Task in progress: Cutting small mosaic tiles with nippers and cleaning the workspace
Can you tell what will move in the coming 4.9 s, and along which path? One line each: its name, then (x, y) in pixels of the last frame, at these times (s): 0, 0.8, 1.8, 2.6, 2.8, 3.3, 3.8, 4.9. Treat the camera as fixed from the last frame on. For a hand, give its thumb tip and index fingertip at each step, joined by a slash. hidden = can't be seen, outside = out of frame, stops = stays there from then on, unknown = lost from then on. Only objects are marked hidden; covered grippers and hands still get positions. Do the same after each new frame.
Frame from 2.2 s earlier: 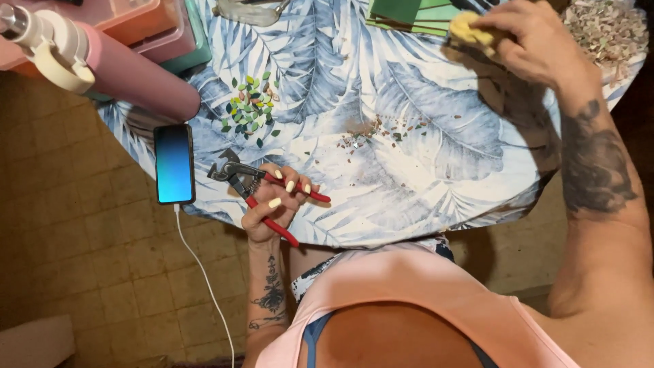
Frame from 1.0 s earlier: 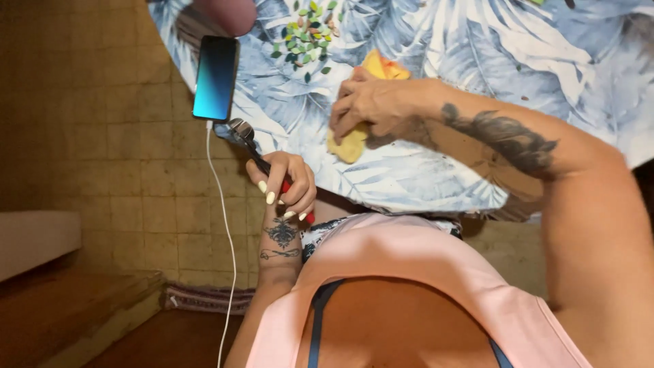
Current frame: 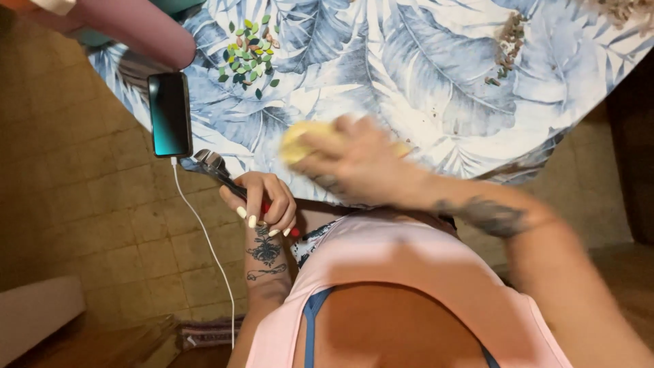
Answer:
red-handled tile nippers: (235, 186) (244, 179) (229, 197) (229, 193) (231, 189) (233, 189) (242, 188) (246, 176)
yellow cloth: (325, 145) (535, 9) (326, 166) (307, 0) outside (488, 4) (522, 52) (527, 45)
left hand: (244, 215)/(249, 227) (259, 199)/(266, 212) (220, 219)/(226, 236) (224, 215)/(229, 231) (231, 211)/(237, 226) (242, 211)/(247, 225) (253, 205)/(262, 224) (260, 184)/(272, 205)
right hand: (319, 173)/(299, 162) (531, 34)/(518, 8) (336, 180)/(310, 185) (310, 26)/(290, 11) (318, 2)/outside (476, 27)/(463, 1) outside (528, 69)/(513, 54)

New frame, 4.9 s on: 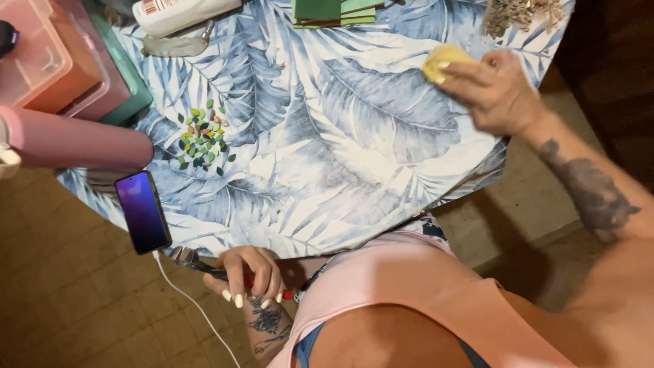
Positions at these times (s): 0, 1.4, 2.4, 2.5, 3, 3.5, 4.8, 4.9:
red-handled tile nippers: (215, 272) (371, 107) (476, 37) stops
yellow cloth: (450, 66) (501, 30) stops
left hand: (224, 284)/(239, 303) (386, 154)/(353, 113) (312, 177)/(352, 127) (340, 207)/(335, 148) (320, 44)/(294, 17) (338, 24)/(285, 3) (284, 15)/(263, 1) (278, 17)/(258, 2)
right hand: (454, 93)/(436, 84) (375, 171)/(383, 110) (345, 170)/(327, 130) (342, 143)/(339, 98) (344, 0)/outside outside/(394, 22) (354, 32)/(382, 52) (352, 38)/(378, 53)

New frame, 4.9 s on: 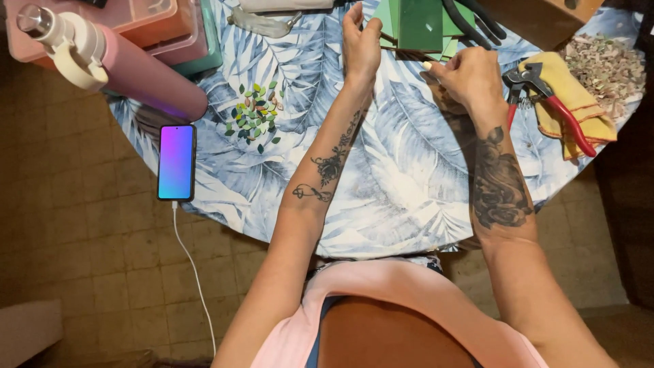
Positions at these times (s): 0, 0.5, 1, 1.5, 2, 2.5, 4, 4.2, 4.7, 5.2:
light green square tile: hidden hidden hidden hidden (402, 46) (404, 45) (359, 77) (364, 77) (413, 71) (361, 137)
stack of green tiles: (421, 26) (420, 21) (417, 26) (414, 24) (410, 23) (399, 25) (389, 85) stops
left hand: (375, 23)/(358, 5) (362, 18)/(361, 9) (366, 34)/(363, 37) (383, 44)/(382, 61) (385, 40)/(387, 50) (391, 36)/(385, 49) (320, 65)/(331, 80) (313, 61)/(331, 70) (362, 62)/(362, 95) (284, 75)/(279, 82)
right hand: (432, 64)/(453, 85) (433, 45)/(437, 69) (443, 47)/(439, 60) (440, 45)/(437, 55) (448, 39)/(446, 48) (446, 41)/(442, 47) (467, 38)/(458, 44) (474, 36)/(463, 39) (456, 35)/(451, 33) (397, 137)/(392, 135)

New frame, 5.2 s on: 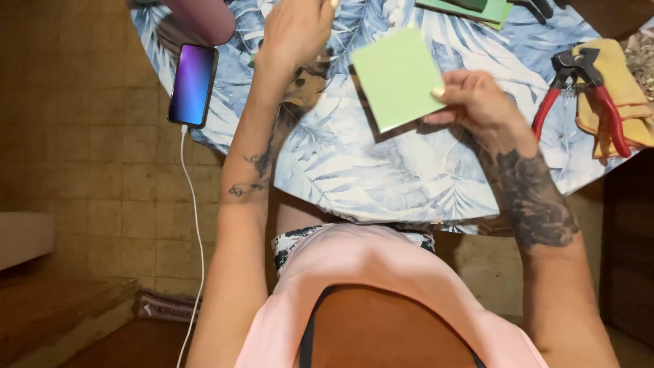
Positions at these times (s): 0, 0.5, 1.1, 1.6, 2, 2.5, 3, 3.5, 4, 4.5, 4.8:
light green square tile: (399, 80) (402, 92) (394, 71) (381, 74) (381, 74) (381, 74) (381, 74) (381, 74) (381, 74) (397, 85) (395, 96)
clear-handled glass cutter: hidden hidden hidden hidden hidden (383, 58) (439, 91) (433, 114) (435, 121) (452, 125) (458, 116)
left hand: outside/(320, 7) (401, 74)/(402, 34) (437, 137)/(450, 89) (424, 183)/(453, 144) (385, 133)/(403, 112) (368, 63)/(360, 58) (407, 103)/(401, 81) (410, 95)/(414, 89) (406, 105)/(406, 91) (368, 99)/(358, 61) (374, 133)/(353, 90)
right hand: (433, 93)/(427, 90) (432, 104)/(437, 90) (487, 49)/(484, 51) (354, 4)/(377, 11) unknown

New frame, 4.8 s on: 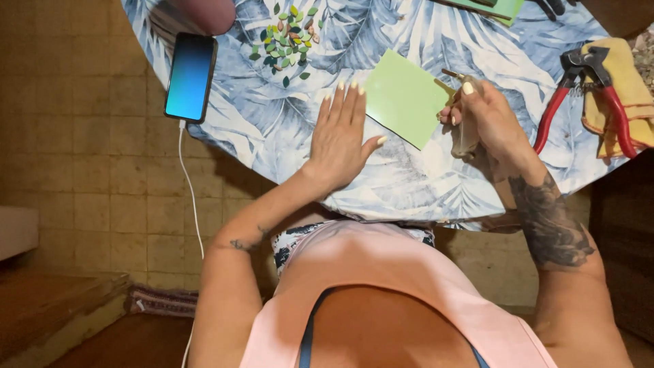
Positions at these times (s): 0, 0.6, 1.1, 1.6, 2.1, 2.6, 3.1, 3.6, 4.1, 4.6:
clear-handled glass cutter: (466, 118) (494, 125) (466, 138) (466, 134) (465, 130) (462, 130) (459, 132) (454, 129) (442, 126) (431, 121)
left hand: (384, 136)/(364, 91) (443, 184)/(457, 111) (384, 136)/(369, 86) (379, 127)/(368, 82) (376, 139)/(372, 84) (375, 148)/(370, 87) (374, 155)/(369, 89) stops
right hand: (468, 87)/(460, 94) (494, 104)/(488, 111) (471, 152)/(474, 139) (467, 145)/(469, 141) (464, 147)/(472, 143) (458, 147)/(476, 142) (455, 148)/(472, 144) (451, 141)/(462, 145) (442, 138)/(459, 138) (430, 132)/(447, 133)

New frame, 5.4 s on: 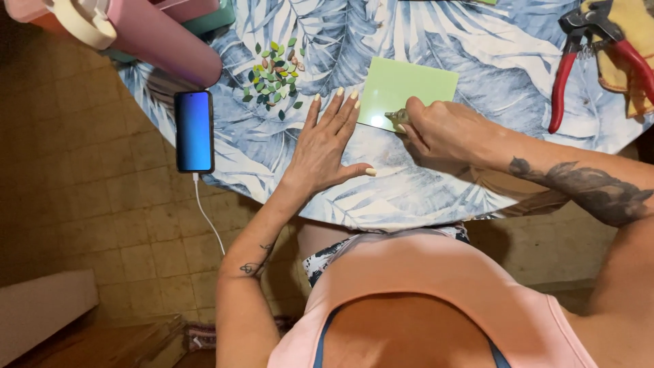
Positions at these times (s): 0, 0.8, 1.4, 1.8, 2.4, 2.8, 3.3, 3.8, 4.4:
light green square tile: (407, 94) (407, 94) (407, 94) (407, 94) (411, 99) (419, 94) (400, 58) (386, 58) (368, 47)
clear-handled glass cutter: (401, 119) (374, 108) (422, 101) (469, 129) outside outside stops
left hand: (378, 173)/(359, 104) (378, 170)/(358, 106) (374, 140)/(364, 67) (367, 134)/(375, 53) (375, 130)/(398, 39) (387, 128)/(433, 17) (366, 37)/(407, 7) (313, 29)/outside (300, 28)/outside
right hand: (403, 126)/(418, 121) (377, 118)/(393, 108) (437, 109)/(443, 90) (485, 137)/(489, 117) outside (435, 149)/(444, 40) (439, 51)/outside unknown

